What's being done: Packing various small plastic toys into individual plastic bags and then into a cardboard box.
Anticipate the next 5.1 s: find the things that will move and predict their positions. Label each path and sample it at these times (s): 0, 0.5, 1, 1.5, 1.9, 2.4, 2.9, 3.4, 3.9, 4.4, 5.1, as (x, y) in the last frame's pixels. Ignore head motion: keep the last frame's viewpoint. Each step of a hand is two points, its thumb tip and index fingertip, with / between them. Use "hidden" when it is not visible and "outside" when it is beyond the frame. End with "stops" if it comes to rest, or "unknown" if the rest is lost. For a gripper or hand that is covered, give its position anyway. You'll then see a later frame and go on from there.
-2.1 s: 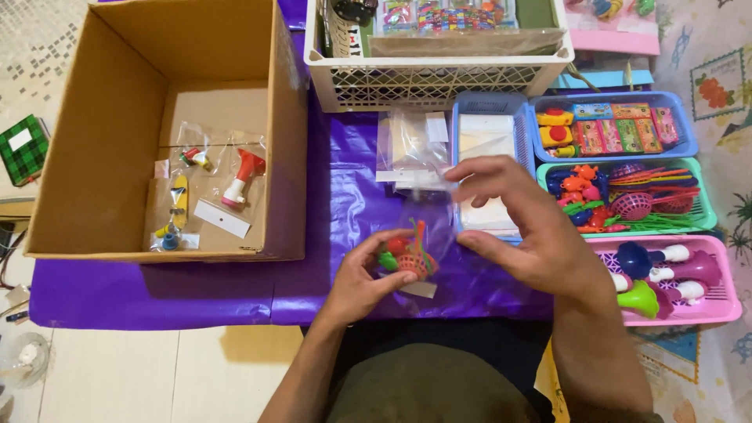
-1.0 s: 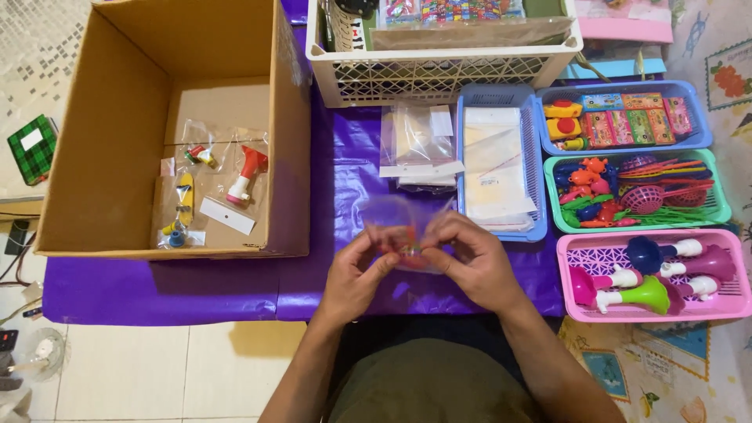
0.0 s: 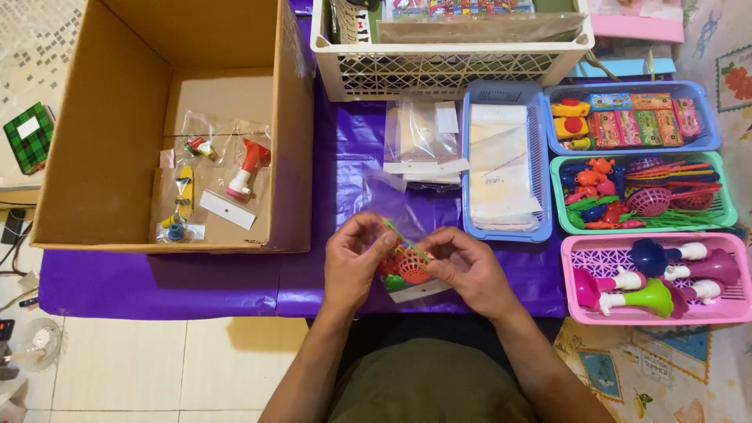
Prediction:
clear bag with orange basket toy set: (403, 249) (404, 255) (404, 273) (417, 274) (417, 300) (412, 292) (414, 286) (410, 288) (407, 281) stops
left hand: (395, 233)/(386, 220) (386, 234)/(385, 220) (377, 231)/(387, 215) (410, 250)/(422, 235) (399, 253)/(403, 231) (393, 248)/(396, 222) (408, 262)/(402, 228) (401, 248)/(405, 232) (380, 241)/(375, 218) (381, 248)/(391, 237) (381, 257)/(390, 246)
right hand: (424, 261)/(422, 245) (421, 261)/(423, 250) (432, 288)/(431, 271) (449, 254)/(452, 254) (448, 258)/(443, 248) (444, 244)/(441, 241) (434, 254)/(434, 241) (430, 266)/(428, 250) (421, 254)/(426, 232) (404, 240)/(406, 238) (380, 221)/(377, 221)

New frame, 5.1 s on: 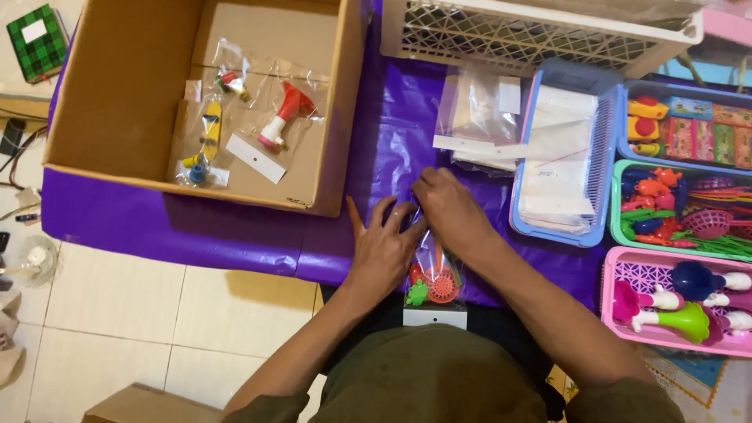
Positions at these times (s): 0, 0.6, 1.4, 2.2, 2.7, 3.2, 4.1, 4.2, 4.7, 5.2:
left hand: (416, 238)/(426, 228) (416, 235)/(423, 228) (413, 238)/(429, 213) (409, 236)/(426, 212) (413, 224)/(422, 207) (411, 213)/(407, 183) (410, 215)/(395, 191) (408, 216)/(394, 190) (404, 211)/(402, 204) (401, 210)/(400, 201)
right hand: (418, 199)/(416, 199) (417, 192)/(426, 192) (424, 164)/(424, 162) (431, 89)/(413, 92) (446, 157)/(447, 130) (458, 200)/(457, 182) (447, 205)/(447, 190) (445, 205)/(445, 193) stops

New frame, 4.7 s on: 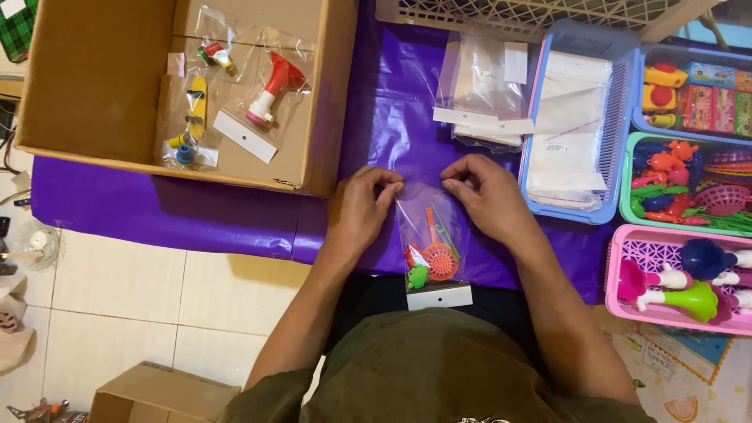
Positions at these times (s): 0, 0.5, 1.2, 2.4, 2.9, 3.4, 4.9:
clear bag with orange basket toy set: (434, 246) (433, 242) (432, 244) (428, 243) (430, 241) (436, 240) (438, 228)
left hand: (403, 188)/(400, 181) (400, 187)/(398, 178) (393, 189)/(400, 191) (377, 212)/(394, 190) (374, 215)/(395, 189) (377, 212)/(394, 193) (427, 267)/(420, 200)
right hand: (446, 183)/(444, 175) (447, 177)/(441, 170) (455, 181)/(443, 182) (462, 206)/(446, 185) (458, 210)/(431, 174) (470, 217)/(442, 189) (431, 262)/(434, 221)

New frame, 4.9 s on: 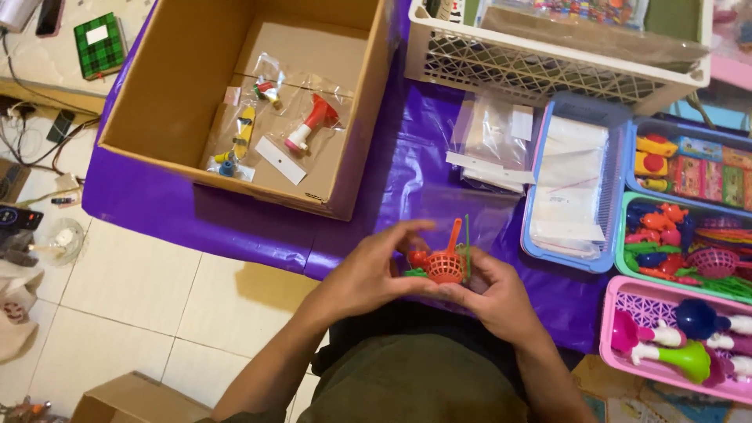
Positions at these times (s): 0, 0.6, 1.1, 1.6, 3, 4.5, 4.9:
clear bag with orange basket toy set: (444, 256) (281, 122) (257, 97) (286, 142) (295, 161) stops
left hand: (431, 284)/(430, 224) (273, 198)/(249, 162) (259, 188)/(239, 185) (268, 182)/(245, 182) (381, 268)/(384, 260) (452, 261)/(455, 218) (448, 248)/(454, 215)
right hand: (435, 287)/(440, 250) (282, 143)/(296, 96) (265, 99)/(266, 69) (307, 157)/(282, 108) (482, 254)/(480, 224) (529, 280)/(533, 261) (534, 278)/(534, 257)

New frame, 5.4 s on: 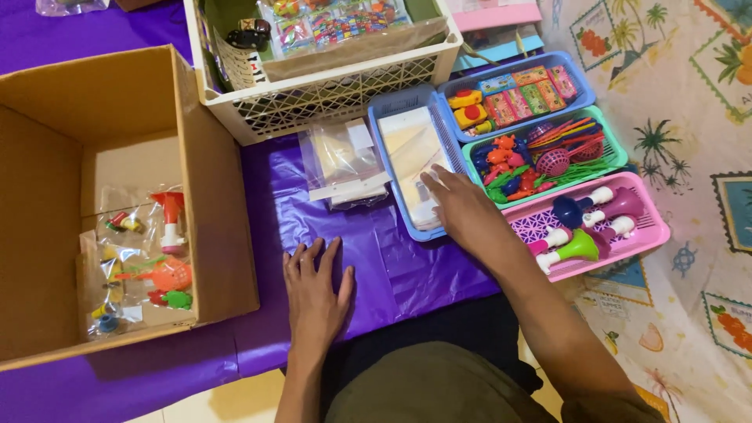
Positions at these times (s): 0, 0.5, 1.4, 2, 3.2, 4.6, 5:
empty clear bag with white header: (421, 188) (421, 185) (425, 184) (398, 198) (389, 277) (325, 251) (355, 270)
left hand: (348, 268)/(336, 240) (350, 268)/(336, 240) (349, 269)/(334, 241) (333, 264)/(320, 238) (338, 281)/(341, 274) (300, 300)/(278, 303) (369, 314)/(364, 313)
right hand: (443, 206)/(426, 178) (437, 204)/(433, 189) (419, 165)/(407, 148) (421, 186)/(404, 176) (419, 264)/(401, 236) (429, 249)/(416, 233) (396, 332)/(370, 288)

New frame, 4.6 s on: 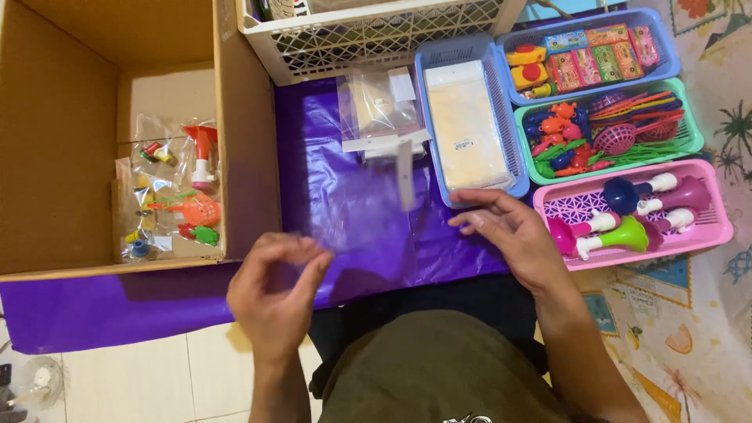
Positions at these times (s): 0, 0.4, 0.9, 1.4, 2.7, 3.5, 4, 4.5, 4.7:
empty clear bag with white header: (364, 206) (393, 229) (387, 228) (390, 299) (372, 261) (380, 230) stops
left hand: (333, 252)/(312, 252) (402, 276)/(397, 274) (419, 285)/(410, 252) (354, 261)/(390, 222) (421, 273)/(407, 245) (406, 240)/(401, 231) stops
right hand: (469, 218)/(457, 200) (429, 297)/(404, 250) (417, 269)/(397, 241) (412, 284)/(404, 278) (414, 250)/(411, 253) (451, 259)/(452, 215) (656, 52)/(671, 56) (637, 57)/(661, 63) (637, 54)/(665, 51)

